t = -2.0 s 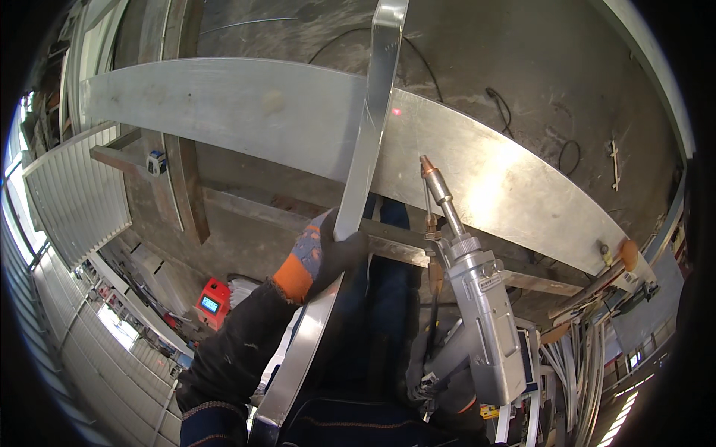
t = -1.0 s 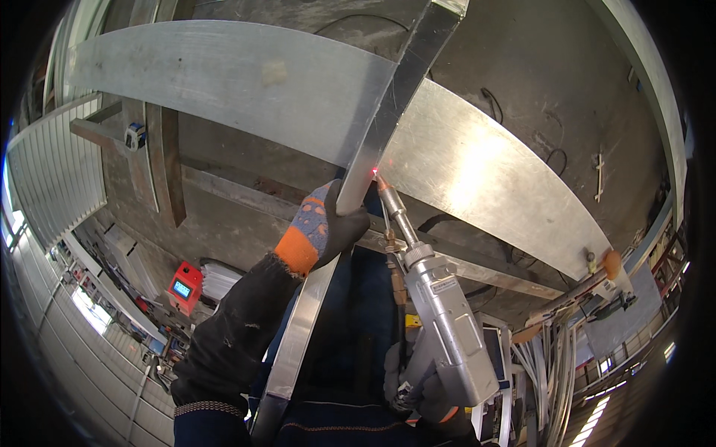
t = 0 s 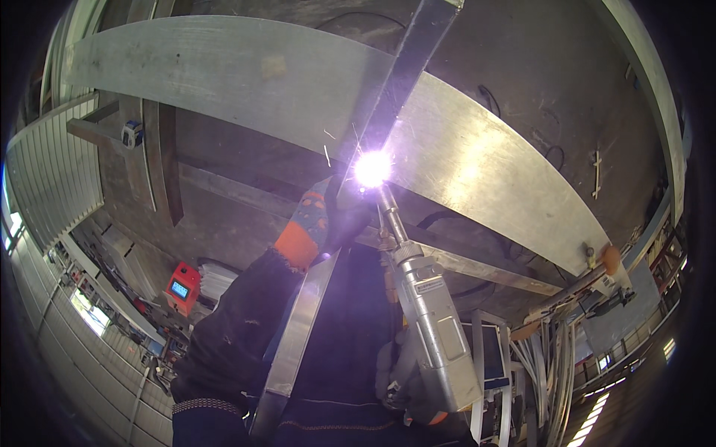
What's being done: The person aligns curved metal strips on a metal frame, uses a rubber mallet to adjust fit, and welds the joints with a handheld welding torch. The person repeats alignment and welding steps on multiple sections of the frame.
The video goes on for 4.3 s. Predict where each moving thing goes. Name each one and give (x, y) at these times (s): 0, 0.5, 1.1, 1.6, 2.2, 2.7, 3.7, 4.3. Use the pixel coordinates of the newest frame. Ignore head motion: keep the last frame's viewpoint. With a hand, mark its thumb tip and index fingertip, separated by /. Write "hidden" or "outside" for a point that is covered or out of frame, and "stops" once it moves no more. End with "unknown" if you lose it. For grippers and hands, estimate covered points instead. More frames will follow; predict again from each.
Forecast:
scalloped curved metal frame: (362, 165) (365, 152) (360, 132) (592, 160) hidden hidden hidden outside
handheld welding torch: (427, 302) (596, 227) (586, 200) stops
left hand: (369, 205)/(366, 200) (362, 202)/(356, 203) (354, 201)/(345, 203) (329, 203)/(326, 192) (446, 375)/(448, 337) (272, 375)/(271, 352) (310, 292)/(338, 281) (328, 425)/(356, 421)
right hand: (422, 349)/(389, 349) (552, 244)/(556, 227) (397, 443)/(411, 437) unknown

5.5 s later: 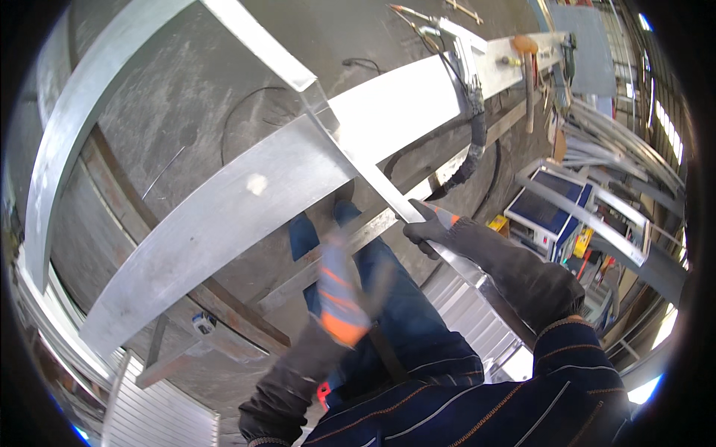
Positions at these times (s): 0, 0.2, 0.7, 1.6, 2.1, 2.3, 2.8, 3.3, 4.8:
scalloped curved metal frame: (364, 168) (343, 158) (364, 171) (365, 175) (372, 220) (370, 269) (466, 329) (453, 342) (514, 378)
left hand: (376, 262)/(359, 232) (292, 109)/(266, 92) (313, 91)/(334, 93) (298, 113)/(314, 124) (327, 210)/(324, 182) (368, 294)/(348, 269) (308, 420)/(295, 415) outside (366, 429)/(351, 432)
right hand: (409, 233)/(400, 219) (399, 235)/(393, 221) (381, 244)/(376, 229) (393, 237)/(389, 233) (401, 258)/(398, 240) (403, 271)/(397, 260) (548, 336)/(574, 325) (575, 127)/(558, 118) outside

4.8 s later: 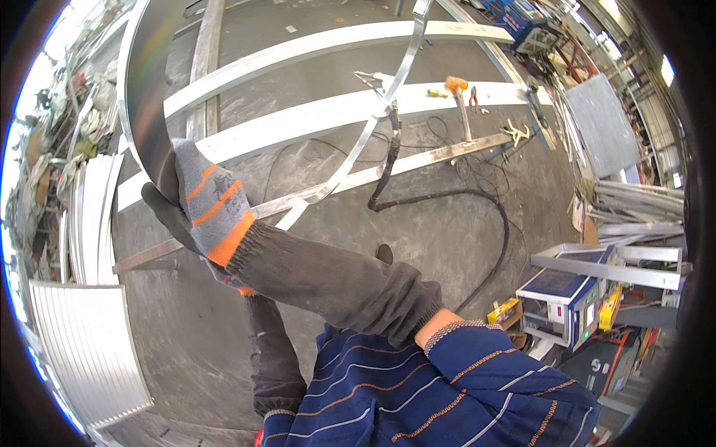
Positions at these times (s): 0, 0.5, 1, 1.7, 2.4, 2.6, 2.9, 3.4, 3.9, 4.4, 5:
scalloped curved metal frame: (341, 170) (340, 173) (318, 188) (318, 190) (321, 188) (353, 174) (352, 176) (340, 181) (331, 183) (326, 188) (327, 188)
orange rubber mallet: (459, 96) (459, 96) (459, 96) (459, 96) (459, 96) (459, 96) (459, 96) (471, 108) (415, 194) (353, 178) (355, 167)
left hand: (228, 248)/(218, 245) (221, 215)/(220, 210) (206, 214)/(205, 211) (273, 199)/(283, 185) (268, 195)/(278, 191) (270, 195)/(280, 190) (273, 194)/(279, 196) (269, 199)/(275, 193) (276, 196)/(283, 194) stops
right hand: (152, 191)/(172, 171) (225, 196)/(220, 171) (353, 182)/(351, 177) (346, 178)/(345, 174) (339, 182)/(338, 180) (346, 193)/(341, 187) (455, 128)/(472, 120) (457, 143)/(459, 146) (409, 206)/(413, 202) (354, 198)/(358, 186) (355, 192)/(358, 179)

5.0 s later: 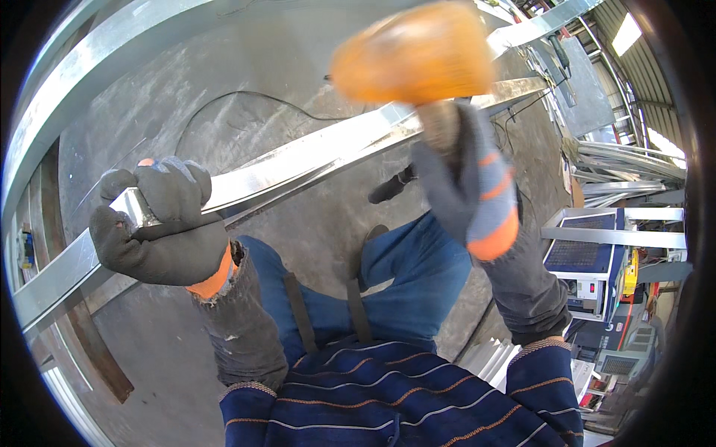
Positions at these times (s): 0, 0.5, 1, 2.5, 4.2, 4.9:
scalloped curved metal frame: (324, 151) (302, 161) (289, 162) (265, 183) (313, 154) (339, 129)
orange rubber mallet: (420, 69) (376, 129) (363, 141) (318, 142) (376, 125) (485, 144)
left hand: (108, 217)/(140, 192) (106, 225)/(143, 201) (105, 239)/(143, 205) (187, 178)/(198, 208) (198, 173)/(198, 193) (203, 192)/(199, 212)
right hand: (424, 157)/(433, 112) (394, 188)/(398, 151) (375, 197)/(380, 152) (341, 210)/(345, 169) (389, 185)/(392, 147) (445, 191)/(456, 166)

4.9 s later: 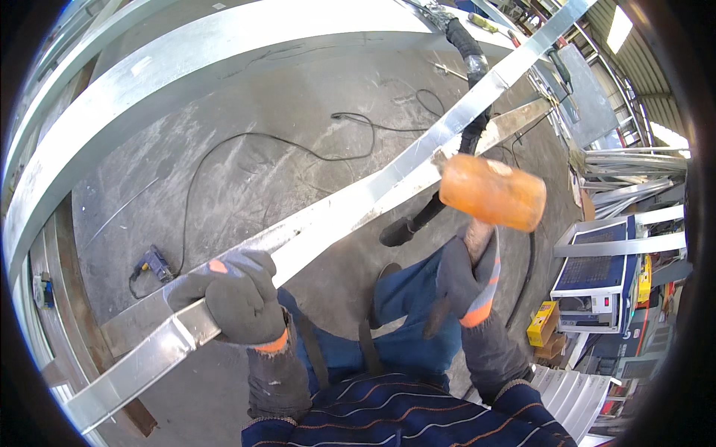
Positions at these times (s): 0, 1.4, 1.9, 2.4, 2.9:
scalloped curved metal frame: (347, 210) (370, 160) (368, 136) (392, 96) hidden
orange rubber mallet: (490, 201) (524, 170) (460, 7) (503, 20) (503, 20)
left hand: (223, 277)/(221, 292) (215, 277)/(237, 284) (243, 293)/(250, 277) (274, 303)/(258, 285) (523, 170)/(464, 90)
right hand: (451, 247)/(463, 220) (503, 213)/(509, 195) (459, 30)/(470, 22) (329, 247)/(277, 178) unknown

